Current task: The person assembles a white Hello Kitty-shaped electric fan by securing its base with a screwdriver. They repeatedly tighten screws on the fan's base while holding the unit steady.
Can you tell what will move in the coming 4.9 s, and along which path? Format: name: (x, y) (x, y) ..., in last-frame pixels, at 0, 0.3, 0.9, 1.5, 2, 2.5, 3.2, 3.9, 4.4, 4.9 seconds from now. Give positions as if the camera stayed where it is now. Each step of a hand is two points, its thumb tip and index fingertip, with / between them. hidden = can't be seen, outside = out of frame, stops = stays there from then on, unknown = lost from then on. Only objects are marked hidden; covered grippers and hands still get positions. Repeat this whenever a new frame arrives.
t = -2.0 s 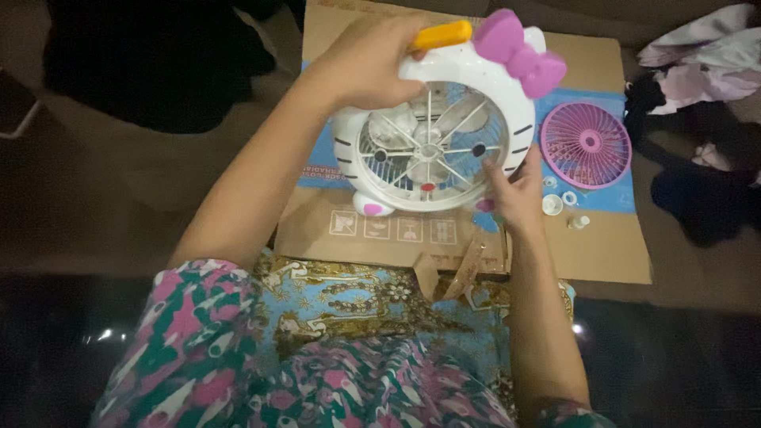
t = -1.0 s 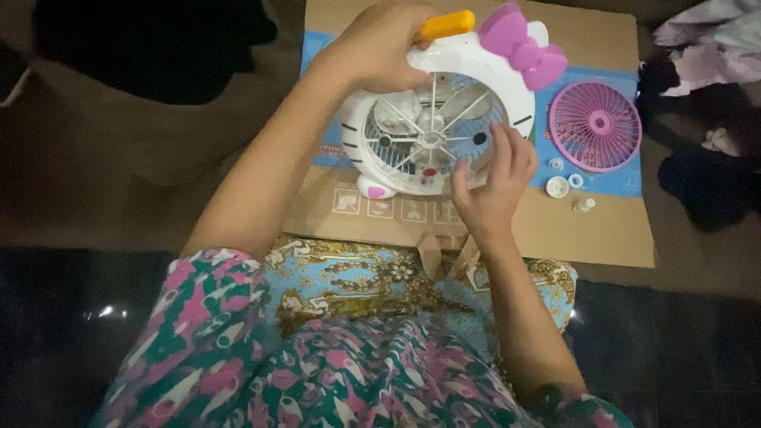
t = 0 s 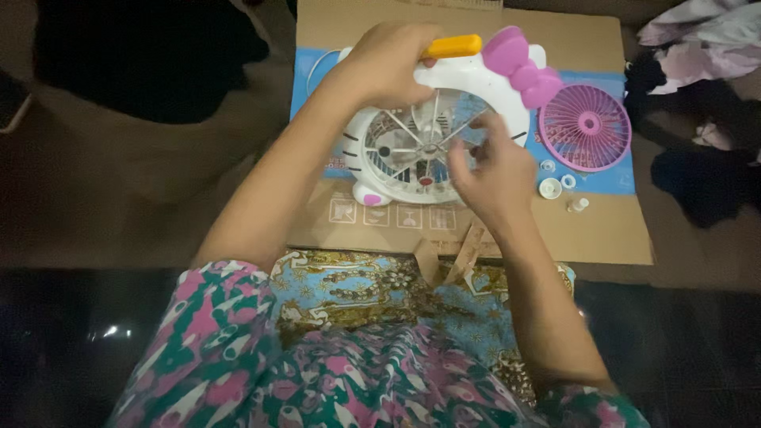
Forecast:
white Hello Kitty electric fan: (436, 124) (434, 126) (475, 90) (422, 121) (409, 152) (406, 157) (406, 157) (415, 163) stops
yellow-handled screwdriver: (445, 48) (442, 52) (436, 36) (330, 147) (333, 180) (325, 169) (430, 211) (424, 227) (413, 225) (407, 227)
left hand: (427, 92)/(434, 53) (425, 97)/(429, 59) (436, 68)/(446, 21) (343, 136)/(340, 120) (340, 184)/(339, 158) (329, 173)/(326, 165) (399, 217)/(405, 180) (388, 236)/(375, 217) (389, 240)/(379, 223) (388, 238)/(383, 224)
right hand: (459, 149)/(477, 131) (500, 157)/(532, 124) (504, 157)/(543, 124) (455, 185)/(473, 157) (435, 224)/(441, 206) (440, 234)/(451, 211) (444, 205)/(447, 203) (430, 223)/(437, 219) (421, 228)/(426, 216) (414, 226)/(433, 219)

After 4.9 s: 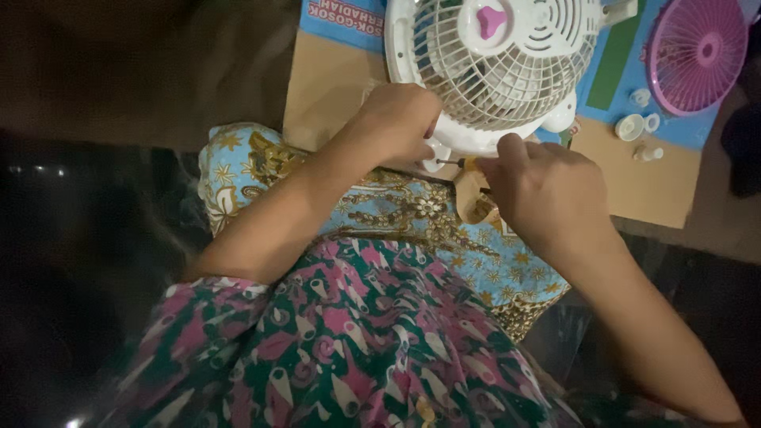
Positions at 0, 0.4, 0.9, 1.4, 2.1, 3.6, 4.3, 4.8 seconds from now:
yellow-handled screwdriver: (472, 164) (462, 164) (471, 166) (473, 159) (489, 168) (460, 155) (450, 158) (437, 157)
left hand: (424, 154)/(421, 134) (449, 150)/(463, 134) (421, 179)/(411, 172) (429, 184)/(422, 165) (430, 168)/(435, 165) (430, 166)/(428, 160) stops
right hand: (481, 165)/(513, 164) (475, 180)/(482, 164) (479, 170)/(502, 172) (482, 161)/(504, 165) (490, 174)/(503, 166) (473, 154)/(493, 162) (483, 175)/(485, 167) (440, 151)/(464, 140)

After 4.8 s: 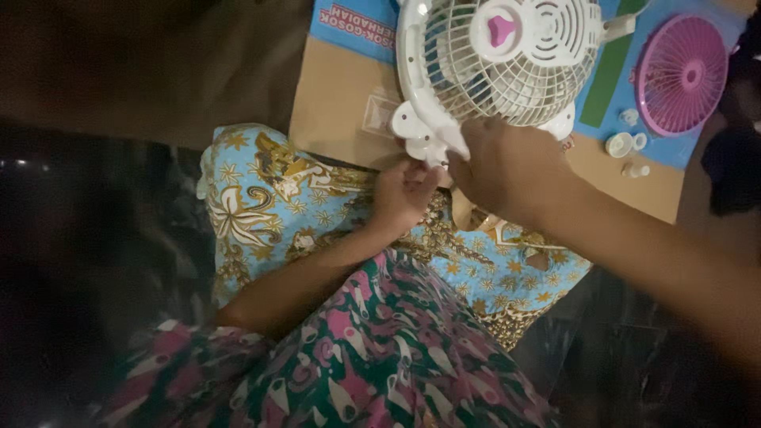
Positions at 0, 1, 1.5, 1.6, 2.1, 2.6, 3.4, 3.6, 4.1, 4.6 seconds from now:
white Hello Kitty electric fan: (495, 63) (498, 62) (497, 55) (501, 54) (515, 56) (511, 59) (518, 56) (521, 55) (520, 52) (514, 57)
yellow-handled screwdriver: (451, 164) hidden hidden hidden hidden (491, 166) (498, 165) (498, 165) (500, 167) (508, 166)
left hand: (438, 172)/(437, 165) (441, 175)/(428, 169) (448, 166)/(449, 156) (453, 173)/(449, 157) (457, 167)/(459, 147) (469, 167)/(467, 147) (482, 174)/(481, 145) (480, 177)/(485, 153) (486, 172)/(487, 140) (443, 179)/(456, 149)
right hand: (455, 158)/(479, 148) (481, 181)/(467, 162) (475, 176)/(469, 155) (444, 178)/(461, 155) (456, 126)/(463, 161) (527, 97)/(505, 133) (546, 102)/(513, 150) (515, 126)/(483, 157) (543, 115)/(501, 140) (604, 129)/(554, 161)

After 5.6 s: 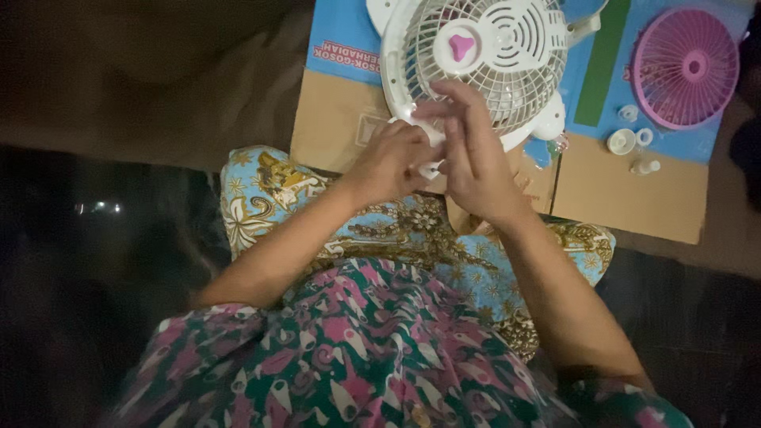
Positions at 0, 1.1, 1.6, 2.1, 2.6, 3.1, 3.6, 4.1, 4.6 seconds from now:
yellow-handled screwdriver: (444, 165) (460, 166) (484, 155) (457, 166) (455, 158) (479, 153) (467, 153) (461, 162) (466, 155)
left hand: (426, 183)/(440, 146) (449, 182)/(456, 162) (461, 181)/(464, 156) (453, 183)/(464, 155) (451, 181)/(469, 154) (460, 179)/(474, 143) (459, 179)/(454, 161) (455, 182)/(468, 163) (459, 181)/(479, 148)
right hand: (454, 125)/(441, 95) (441, 172)/(467, 163) (467, 158)/(482, 142) (463, 172)/(460, 155) (461, 168)/(461, 141) (459, 156)/(464, 138) (469, 152)/(484, 115) (469, 173)/(471, 146) (467, 157)/(469, 135)

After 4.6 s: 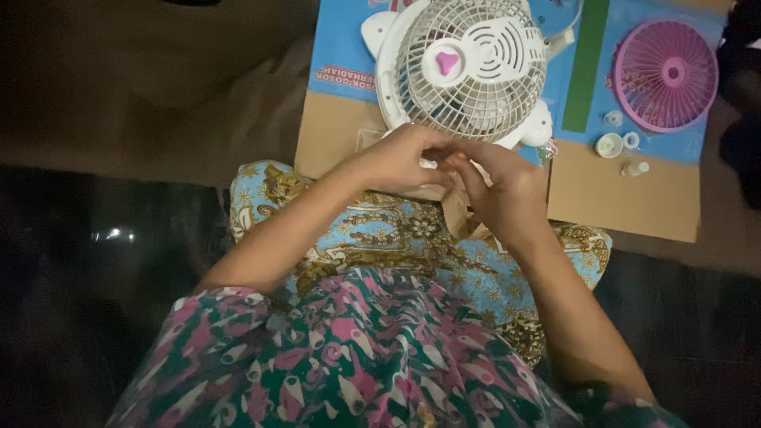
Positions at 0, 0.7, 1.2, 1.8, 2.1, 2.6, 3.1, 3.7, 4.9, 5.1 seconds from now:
white Hello Kitty electric fan: (461, 77) (458, 81) (458, 81) (455, 80) (462, 81) (462, 83) (458, 81) (457, 87) (450, 89) (450, 88)
yellow-handled screwdriver: (452, 163) (460, 162) (468, 158) (466, 162) (472, 178) (480, 187) (478, 191) (466, 180) (447, 180) (449, 180)
left hand: (449, 188)/(466, 156) (450, 191)/(453, 165) (451, 190)/(444, 167) (444, 184)/(450, 166) (430, 194)/(438, 152) (428, 184)/(419, 130) (429, 185)/(402, 124) (432, 191)/(400, 129) (424, 187)/(397, 129) (424, 187)/(398, 128)
right hand: (453, 164)/(454, 145) (444, 163)/(463, 164) (450, 161)/(477, 163) (450, 171)/(459, 144) (493, 153)/(494, 159) (494, 187)/(486, 203) (481, 202)/(486, 187) (472, 193)/(485, 189) (446, 178)/(470, 178) (451, 180)/(483, 185)

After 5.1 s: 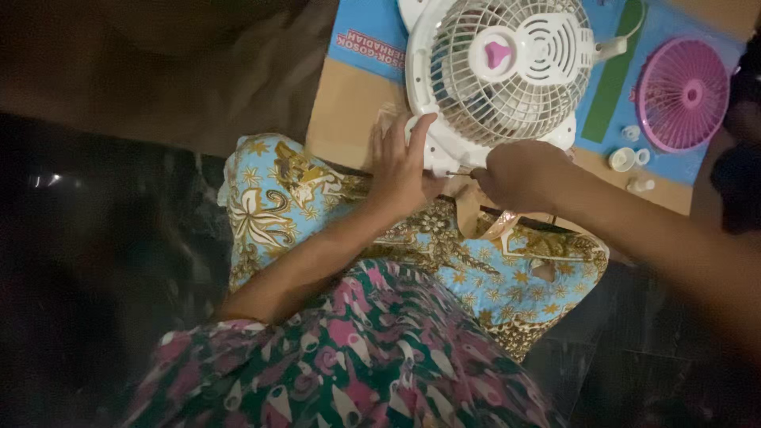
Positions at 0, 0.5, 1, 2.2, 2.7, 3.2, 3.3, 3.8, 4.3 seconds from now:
yellow-handled screwdriver: (474, 175) (476, 174) (464, 174) (470, 175) (472, 175) (474, 175) (456, 173) (477, 174) (474, 172)
right hand: (479, 176)/(509, 185) (486, 187)/(484, 166) (493, 193)/(501, 190) (475, 173)/(496, 157) (479, 209)/(482, 197) (485, 187)/(502, 189) (490, 226)/(497, 225) (481, 171)/(511, 187) (479, 176)/(504, 179)

